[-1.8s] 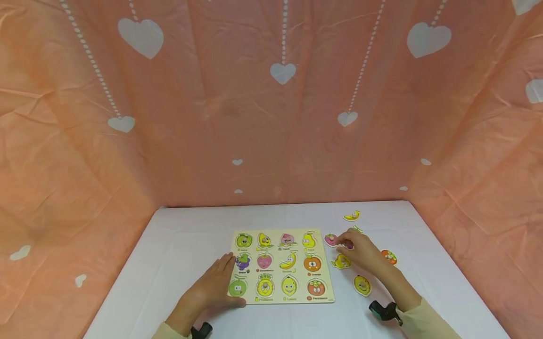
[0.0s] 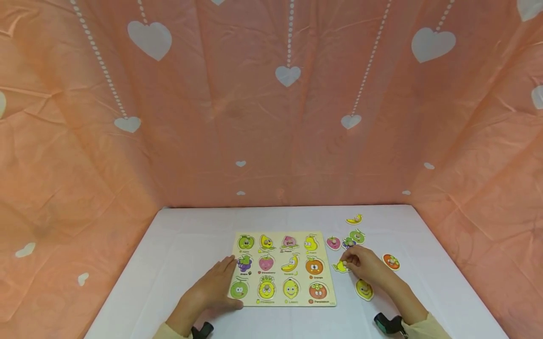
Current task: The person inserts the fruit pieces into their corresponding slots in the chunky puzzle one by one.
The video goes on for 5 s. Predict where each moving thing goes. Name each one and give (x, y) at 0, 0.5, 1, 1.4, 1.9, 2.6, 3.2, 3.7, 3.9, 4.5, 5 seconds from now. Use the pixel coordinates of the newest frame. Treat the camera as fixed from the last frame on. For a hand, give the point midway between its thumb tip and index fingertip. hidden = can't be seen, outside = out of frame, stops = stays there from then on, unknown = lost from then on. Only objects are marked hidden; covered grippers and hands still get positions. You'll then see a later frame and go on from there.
yellow pear puzzle piece: (342, 266) (341, 265) (340, 262) (336, 259) (330, 254) (321, 247) (314, 244) stops
right hand: (340, 265) (340, 265) (338, 263) (335, 260) (328, 256) (320, 248) (314, 246) (311, 244) stops

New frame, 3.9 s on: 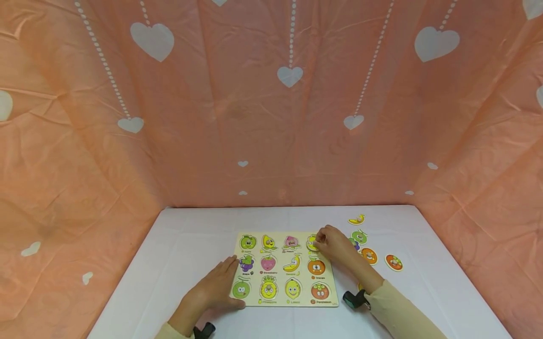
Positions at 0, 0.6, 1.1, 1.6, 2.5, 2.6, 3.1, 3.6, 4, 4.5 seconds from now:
right hand: (312, 244) (311, 245) (311, 244) (311, 244) (316, 248) (317, 248) (328, 247) (340, 244) (349, 242) (350, 244)

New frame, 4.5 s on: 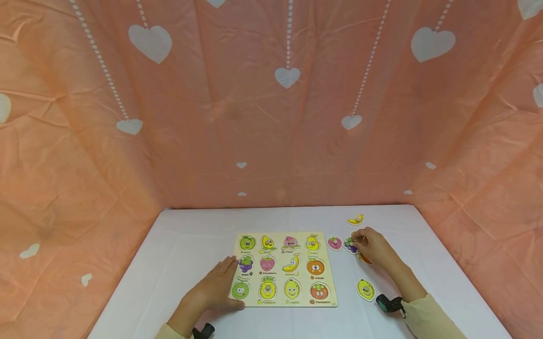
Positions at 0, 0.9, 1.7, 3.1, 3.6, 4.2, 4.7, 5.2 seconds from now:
purple grape puzzle piece: (351, 246) (351, 245) (351, 245) (327, 245) (314, 245) (301, 245) (290, 248) (279, 253)
right hand: (349, 244) (348, 246) (348, 246) (325, 244) (313, 246) (300, 246) (289, 247) (278, 252)

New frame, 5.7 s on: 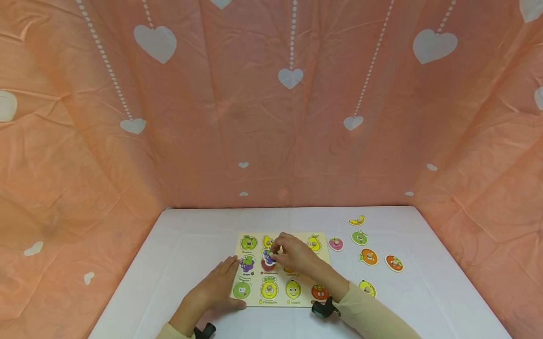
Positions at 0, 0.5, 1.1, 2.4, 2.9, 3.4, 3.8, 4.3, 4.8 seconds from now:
purple grape puzzle piece: (270, 257) (262, 261) (255, 262) (247, 264) stops
right hand: (268, 257) (260, 259) (253, 261) (244, 263) (244, 263) (245, 263) (249, 262) (259, 257) (272, 252)

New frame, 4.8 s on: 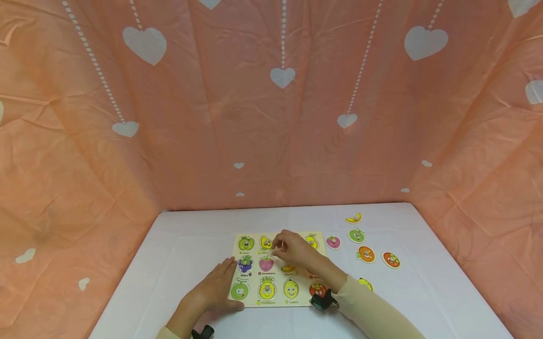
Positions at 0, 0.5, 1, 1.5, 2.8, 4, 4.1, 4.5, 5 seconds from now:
right hand: (269, 252) (282, 248) (296, 245) (311, 242) (331, 241) (330, 243) (330, 243) (331, 241) (325, 240)

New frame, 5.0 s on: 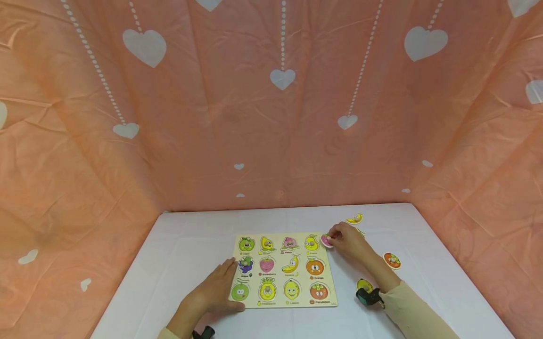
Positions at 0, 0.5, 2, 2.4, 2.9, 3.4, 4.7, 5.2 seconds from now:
pink strawberry puzzle piece: (327, 241) (320, 242) (290, 253) (281, 257) (272, 263) (267, 265) stops
right hand: (326, 240) (318, 241) (288, 253) (278, 257) (270, 262) (264, 265) stops

